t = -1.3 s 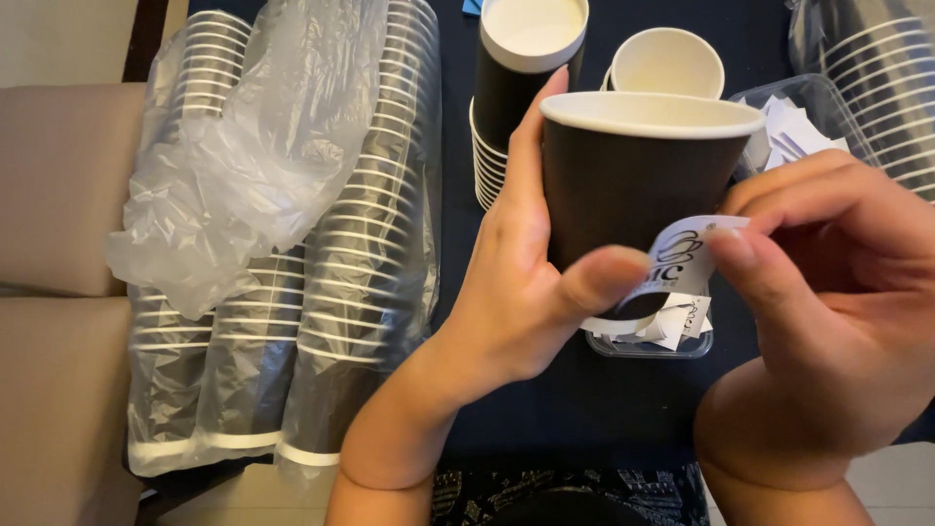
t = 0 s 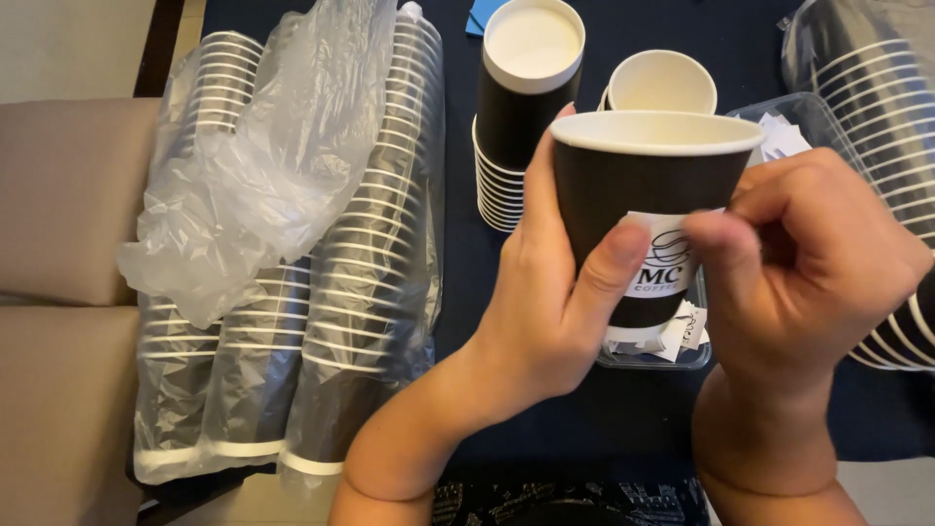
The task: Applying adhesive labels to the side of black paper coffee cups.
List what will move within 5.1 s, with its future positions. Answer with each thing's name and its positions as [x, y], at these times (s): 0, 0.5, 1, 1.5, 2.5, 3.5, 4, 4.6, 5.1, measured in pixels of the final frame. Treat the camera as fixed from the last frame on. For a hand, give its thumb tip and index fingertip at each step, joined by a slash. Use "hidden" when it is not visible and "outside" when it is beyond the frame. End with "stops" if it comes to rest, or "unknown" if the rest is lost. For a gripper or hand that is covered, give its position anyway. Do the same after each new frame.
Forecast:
black paper coffee cup: [649, 212] [617, 189] [641, 200] [663, 221] [809, 62] [668, 104] stops
white MC Coffee label: [662, 256] [636, 225] [654, 242] [684, 270] [713, 94] hidden hidden hidden hidden
white MC Coffee label: hidden hidden hidden hidden hidden hidden [645, 233] [694, 223] [657, 226]
left hand: [623, 225]/[560, 112] [585, 201]/[535, 102] [583, 208]/[545, 110] [630, 241]/[572, 123] [545, 211]/[492, 104] [541, 285]/[403, 161] [562, 276]/[558, 191] [636, 252]/[657, 200] [646, 274]/[663, 235]
right hand: [688, 227]/[732, 242] [610, 273]/[700, 236] [674, 231]/[716, 230] [777, 212]/[777, 181] [712, 69]/[889, 5] [648, 253]/[649, 234] [657, 237]/[670, 226] [715, 241]/[702, 233] [709, 269]/[716, 228]

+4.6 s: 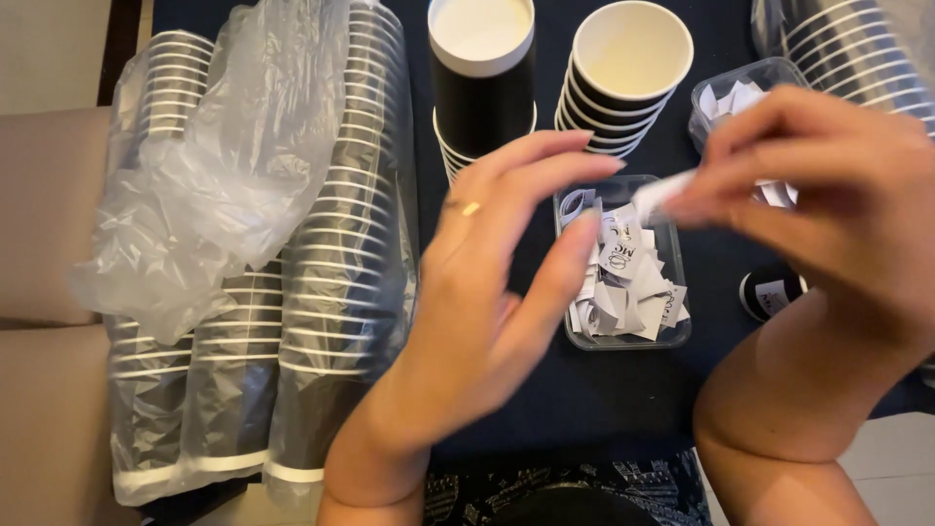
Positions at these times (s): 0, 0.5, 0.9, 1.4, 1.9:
white MC Coffee label: [662, 196] [618, 201] [597, 200] [584, 204] [586, 207]
left hand: [590, 231]/[611, 174] [607, 252]/[621, 210] [607, 245]/[588, 199] [611, 267]/[569, 198] [615, 272]/[572, 199]
right hand: [684, 212]/[670, 205] [676, 242]/[680, 199] [633, 242]/[642, 218] [653, 251]/[656, 234] [660, 254]/[657, 239]

